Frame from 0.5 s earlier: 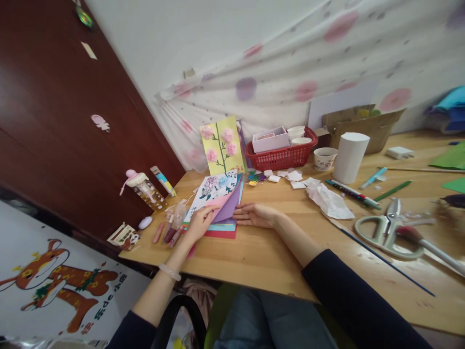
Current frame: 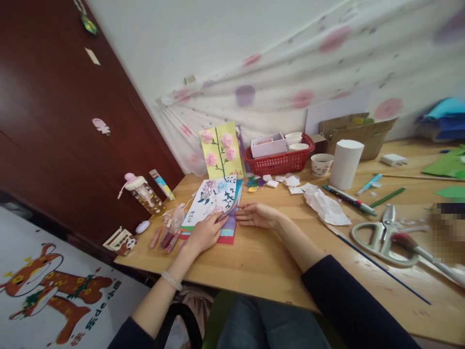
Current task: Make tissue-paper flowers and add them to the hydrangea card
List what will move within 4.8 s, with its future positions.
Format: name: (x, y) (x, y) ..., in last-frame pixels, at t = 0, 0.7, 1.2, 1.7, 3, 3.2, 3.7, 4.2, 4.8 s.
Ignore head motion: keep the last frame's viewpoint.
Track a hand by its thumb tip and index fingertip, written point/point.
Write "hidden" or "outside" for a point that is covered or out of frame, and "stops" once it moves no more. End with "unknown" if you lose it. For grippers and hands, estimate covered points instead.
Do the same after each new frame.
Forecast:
left hand: (219, 227)/(228, 218) (216, 226)/(229, 219) (222, 227)/(226, 217) (220, 228)/(226, 214) (218, 222)/(232, 216) (216, 221)/(224, 217) (220, 232)/(224, 216) (215, 225)/(229, 222) (211, 217)/(220, 215)
right hand: (241, 211)/(237, 207) (243, 209)/(241, 207) (242, 210)/(241, 207) (242, 211)/(242, 210) (243, 210)/(242, 208) (243, 210)/(242, 210) (243, 209)/(242, 211) (242, 213)/(241, 215) (238, 214)/(233, 213)

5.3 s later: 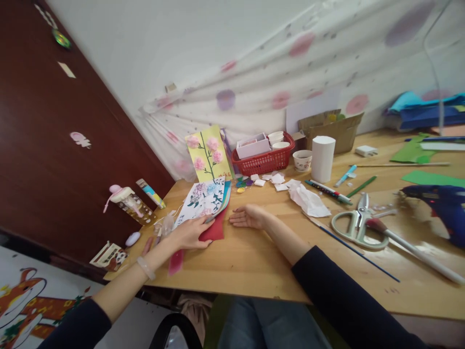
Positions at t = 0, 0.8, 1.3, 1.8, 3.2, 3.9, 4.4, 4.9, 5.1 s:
red cardstock sheet: (215, 229) (214, 223) hidden hidden (269, 266) (262, 247) stops
stack of colored paper with floral cover: (203, 203) (199, 205) (197, 205) (190, 205) (197, 210) stops
left hand: (208, 242)/(216, 222) (204, 229)/(212, 218) (202, 225)/(213, 217) (194, 225)/(205, 216) (229, 282)/(229, 257) (264, 326)/(260, 265) unknown
right hand: (231, 207)/(228, 211) (215, 211)/(209, 219) unknown

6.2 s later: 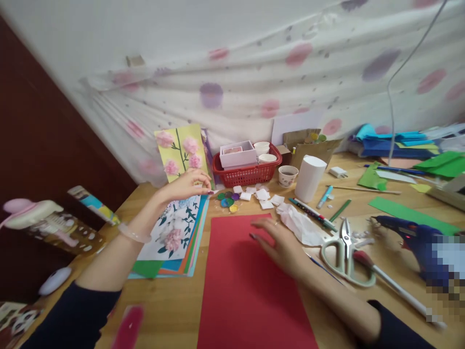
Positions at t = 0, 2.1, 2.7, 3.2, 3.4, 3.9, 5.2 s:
small bunch of pale pink tissue squares: (262, 195) (262, 195) (264, 187) (265, 180) (261, 210) (253, 230) (249, 228)
left hand: (212, 192)/(210, 194) (265, 343)/(261, 289) (258, 328)/(262, 296) (254, 273)/(257, 269) (243, 232)/(243, 219) (245, 237)/(246, 235) (242, 229)/(242, 225)
right hand: (253, 235)/(247, 228) outside unknown

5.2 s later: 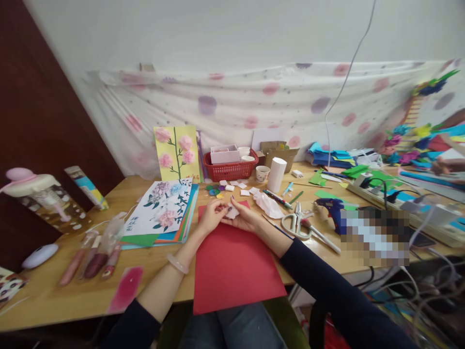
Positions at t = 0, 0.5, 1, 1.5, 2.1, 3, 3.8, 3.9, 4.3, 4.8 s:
small bunch of pale pink tissue squares: (232, 211) (226, 202) (225, 203) (225, 204) (226, 204) (224, 202) (230, 209) stops
left hand: (228, 205)/(228, 203) (222, 199)/(223, 196) (221, 200)/(223, 197) (222, 200)/(223, 198) (225, 201)/(226, 200) (220, 200)/(220, 200) (170, 190)/(167, 189) unknown

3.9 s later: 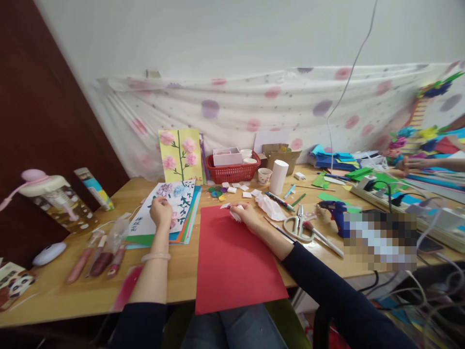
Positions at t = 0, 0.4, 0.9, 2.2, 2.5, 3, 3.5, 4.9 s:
small bunch of pale pink tissue squares: (232, 210) (233, 211) (232, 211) (227, 208) (229, 221) (229, 219) stops

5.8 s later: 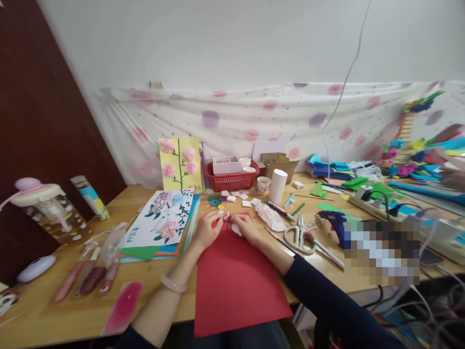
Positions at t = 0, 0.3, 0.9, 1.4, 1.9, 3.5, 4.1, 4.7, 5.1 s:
left hand: (222, 219)/(228, 219) (222, 220)/(227, 219) (225, 216)/(225, 218) (224, 216)/(223, 216) (222, 214)/(221, 215) (214, 210)/(214, 209) (188, 201)/(186, 199) (199, 204)/(196, 200) (230, 224)/(230, 226)

